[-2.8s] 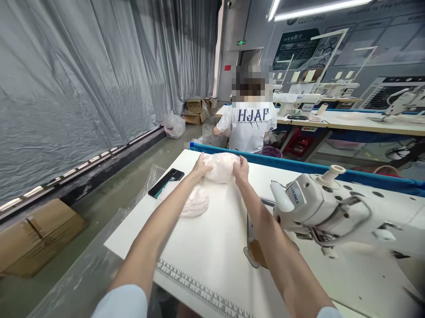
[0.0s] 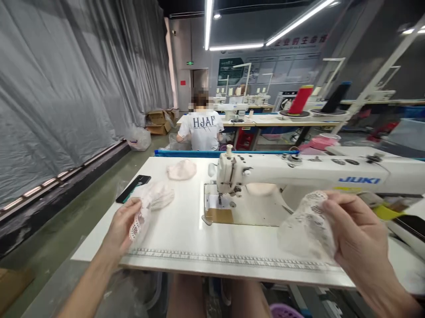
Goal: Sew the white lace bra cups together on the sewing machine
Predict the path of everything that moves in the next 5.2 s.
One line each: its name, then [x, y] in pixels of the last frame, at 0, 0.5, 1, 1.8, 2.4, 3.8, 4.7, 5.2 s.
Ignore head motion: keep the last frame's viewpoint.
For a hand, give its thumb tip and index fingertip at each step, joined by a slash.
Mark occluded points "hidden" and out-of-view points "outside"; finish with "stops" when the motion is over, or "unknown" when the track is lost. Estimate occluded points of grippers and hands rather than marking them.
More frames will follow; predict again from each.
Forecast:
white lace cup piece: [140, 221] [203, 234] stops
white lace cup piece: [308, 230] [250, 233] [250, 231] [265, 237] stops
sheer mesh cup lining: hidden hidden hidden [267, 197] [312, 218] outside [279, 240] [266, 207]
left hand: [144, 203]/[142, 200] [211, 239]/[218, 235] [213, 249]/[231, 243] [260, 214]/[275, 215] [285, 188]/[288, 195] [251, 317]/outside [265, 230]/[265, 220] [262, 202]/[267, 202]
right hand: [322, 201]/[323, 206] [245, 236]/[238, 232] [259, 261]/[241, 243] [269, 190]/[262, 189] [349, 230]/[334, 223] outside [258, 188]/[255, 183] [262, 184]/[261, 182]

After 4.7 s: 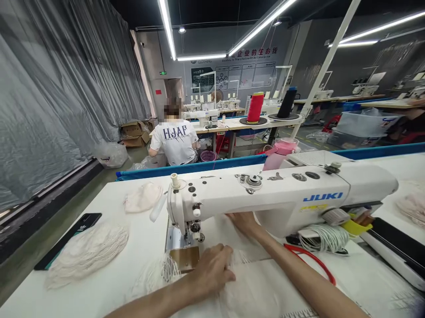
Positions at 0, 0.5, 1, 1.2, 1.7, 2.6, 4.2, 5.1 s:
sheer mesh cup lining: [249, 287] [233, 238] hidden hidden hidden hidden hidden hidden
sheer mesh cup lining: hidden [243, 221] [314, 291] [276, 271] outside outside outside [261, 302]
left hand: [233, 275]/[233, 256] [228, 232]/[234, 231] unknown
right hand: [227, 209]/[223, 203] [229, 205]/[229, 201] [303, 239]/[300, 251] [343, 299]/[320, 292] outside outside outside [369, 274]/[355, 255]

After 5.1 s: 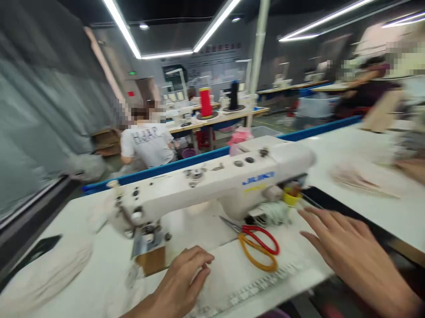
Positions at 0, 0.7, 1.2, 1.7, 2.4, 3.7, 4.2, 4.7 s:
white lace cup piece: [136, 292] [136, 292] [136, 292] [136, 292] [136, 292] [132, 289] [161, 284] [147, 288]
white lace cup piece: [206, 284] [206, 284] [206, 284] [206, 284] [206, 284] [206, 284] [198, 257] [196, 250]
sheer mesh cup lining: [216, 283] [206, 277] [206, 277] [206, 277] [206, 277] [206, 277] [206, 259] [208, 247]
sheer mesh cup lining: hidden hidden [198, 215] [216, 254] outside [103, 317] [138, 301] [120, 304]
left hand: [207, 271]/[216, 266] [151, 305]/[161, 305] [183, 233]/[195, 224] [197, 212]/[207, 215] outside [115, 267]/[116, 271] [134, 263]/[136, 266] [127, 266]/[129, 274]
right hand: [293, 234]/[285, 220] [186, 198]/[187, 189] [193, 198]/[193, 193] [227, 229]/[226, 229] outside [134, 291]/[141, 298] [181, 246]/[189, 245] [134, 268]/[139, 275]

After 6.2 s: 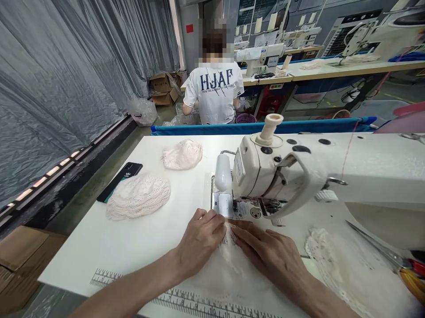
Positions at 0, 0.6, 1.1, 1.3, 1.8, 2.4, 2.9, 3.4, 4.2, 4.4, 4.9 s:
white lace cup piece: [227, 254] [237, 252] [239, 233] [239, 233] [237, 237] [240, 238] [241, 236] [237, 234] [239, 236] [238, 233] [237, 221]
sheer mesh cup lining: [227, 269] [234, 264] [237, 241] [236, 238] [237, 243] [240, 245] [241, 245] [238, 242] [239, 243] [237, 237] [235, 224]
left hand: [221, 225]/[227, 230] [233, 229]/[231, 230] [233, 211]/[230, 217] [233, 214]/[231, 219] [239, 258]/[230, 251] [230, 234]/[233, 240] [236, 250]/[239, 255] [235, 254]/[238, 264] [236, 260]/[242, 258] [238, 260]/[244, 259] [237, 237]/[239, 236]
right hand: [243, 235]/[234, 229] [252, 233]/[243, 235] [254, 221]/[243, 214] [250, 228]/[243, 217] [242, 266]/[245, 258] [251, 249]/[247, 249] [255, 261]/[249, 265] [253, 269]/[248, 272] [253, 275]/[252, 284] [254, 278]/[254, 285] [244, 254]/[242, 231]

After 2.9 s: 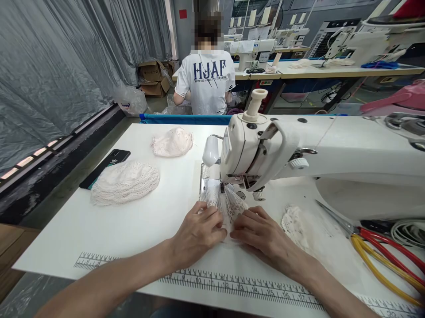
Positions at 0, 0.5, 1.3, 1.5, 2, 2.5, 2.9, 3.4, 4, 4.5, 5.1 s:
white lace cup piece: [226, 212] [224, 212] [225, 214] [224, 210] [223, 200] [220, 191] [220, 190] [220, 188] [204, 207] [197, 251] outside
sheer mesh cup lining: [226, 222] [224, 220] [225, 220] [224, 215] [222, 204] [218, 193] [219, 193] [219, 190] [198, 210] [195, 268] outside
left hand: [222, 226]/[224, 231] [221, 229]/[223, 238] [221, 235]/[227, 234] [223, 234]/[229, 234] [223, 216]/[225, 215] [221, 200]/[225, 197] [219, 205]/[225, 202] [220, 204]/[221, 204] [209, 226]/[205, 225] [198, 231]/[192, 225] outside
right hand: [238, 234]/[233, 239] [236, 241]/[232, 245] [236, 245]/[235, 254] [236, 247]/[236, 254] [229, 227]/[228, 210] [229, 210]/[225, 188] [232, 224]/[228, 204] [234, 217]/[229, 202] [233, 211]/[228, 206] [207, 230]/[215, 227] outside

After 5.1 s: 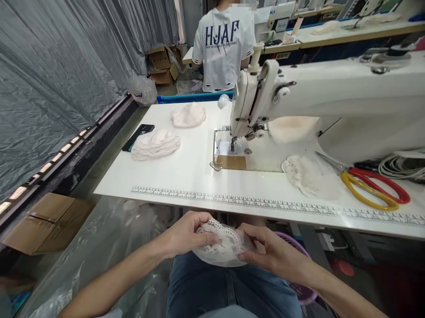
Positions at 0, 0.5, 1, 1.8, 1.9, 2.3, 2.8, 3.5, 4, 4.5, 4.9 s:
white lace cup piece: [222, 244] [224, 263] [234, 265] [236, 262] [235, 260] [232, 259] [232, 258] [226, 255] [228, 260] [229, 265] [227, 264]
sheer mesh cup lining: [221, 252] [222, 273] [235, 274] [237, 269] [236, 268] [233, 267] [232, 263] [227, 260] [229, 267] stops
left hand: [226, 239]/[218, 237] [226, 248]/[224, 250] [233, 253]/[228, 254] [227, 260]/[230, 252] [223, 257]/[231, 251] [229, 259]/[230, 242] [230, 252]/[228, 247] [219, 249]/[217, 255] [219, 252]/[213, 259] [219, 256]/[219, 251] [219, 258]/[222, 249]
right hand: [237, 253]/[240, 250] [243, 263]/[244, 265] [243, 242]/[254, 259] [241, 256]/[249, 266] [240, 256]/[247, 265] [235, 253]/[239, 261] [235, 255]/[231, 252] [235, 257]/[236, 262] [235, 260]/[246, 267] [235, 270]/[230, 269] [237, 274]/[237, 278]

